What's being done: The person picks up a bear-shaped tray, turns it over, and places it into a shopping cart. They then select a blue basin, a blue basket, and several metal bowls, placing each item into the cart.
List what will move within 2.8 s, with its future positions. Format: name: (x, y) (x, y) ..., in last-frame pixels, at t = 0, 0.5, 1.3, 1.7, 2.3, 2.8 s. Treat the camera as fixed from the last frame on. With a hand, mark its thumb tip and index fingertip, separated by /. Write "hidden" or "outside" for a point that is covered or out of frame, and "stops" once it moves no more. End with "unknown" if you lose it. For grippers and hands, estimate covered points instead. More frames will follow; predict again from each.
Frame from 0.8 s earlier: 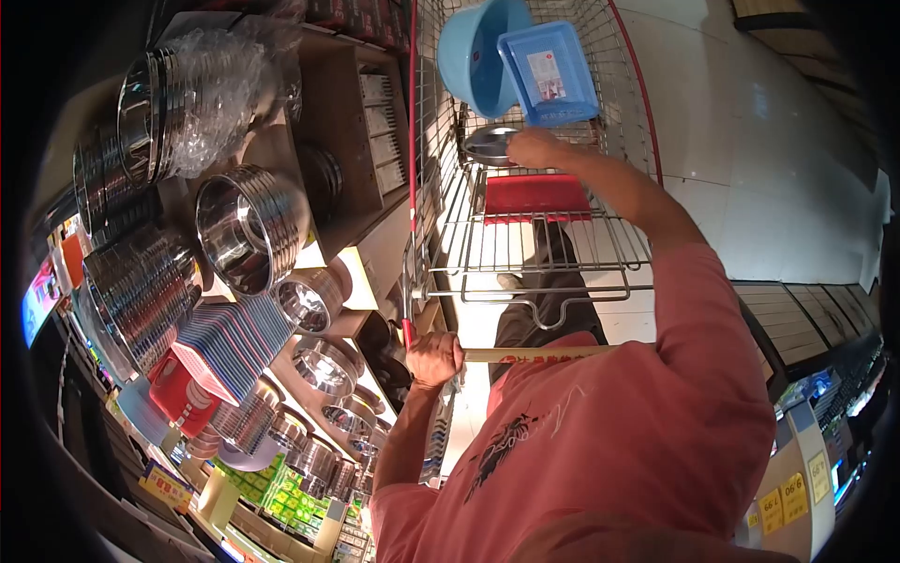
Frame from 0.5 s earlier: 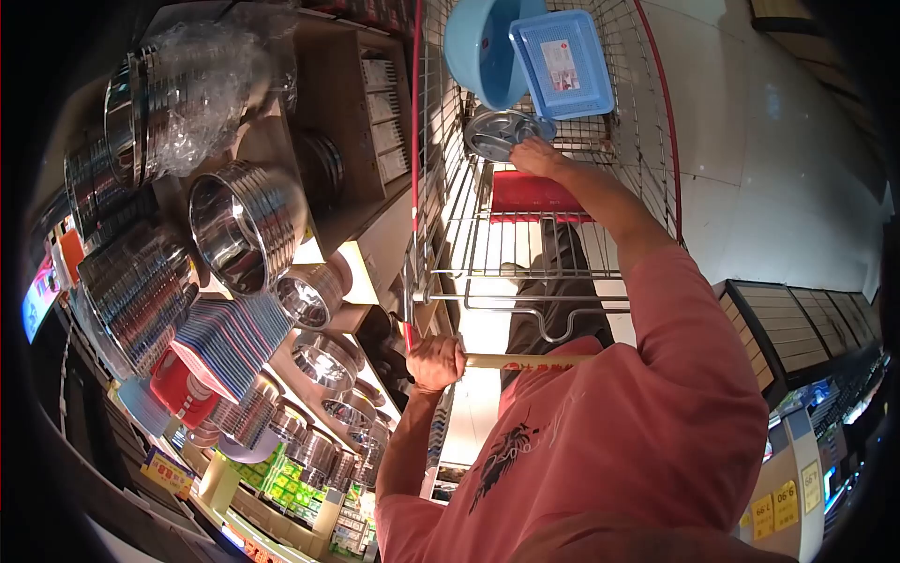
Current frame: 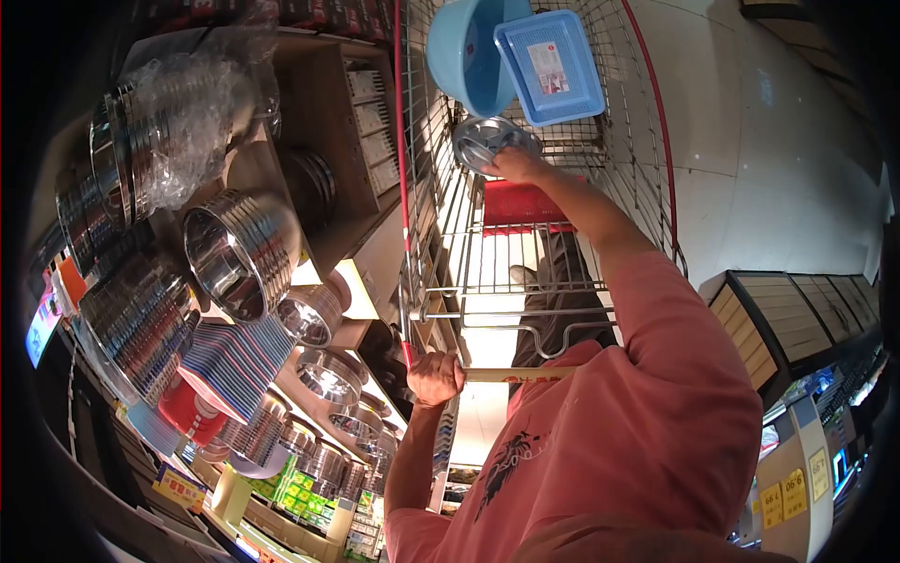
shiny steel tray: (495, 145) (510, 132) (510, 132) hidden hidden hidden
blue rectangular plastic basket: (550, 68) (552, 58) (622, 153) (495, 401) (425, 390) (250, 468)
left hand: (456, 360)/(453, 360) (451, 354)/(447, 352) (450, 340)/(443, 334) (412, 413)/(410, 359) (380, 438)/(386, 396) (300, 451)/(291, 436)
right hand: (490, 166)/(501, 168) (552, 98)/(551, 104) (776, 253)/(765, 217) (639, 349)/(634, 329) (571, 317)/(555, 279) (500, 324)/(498, 301)

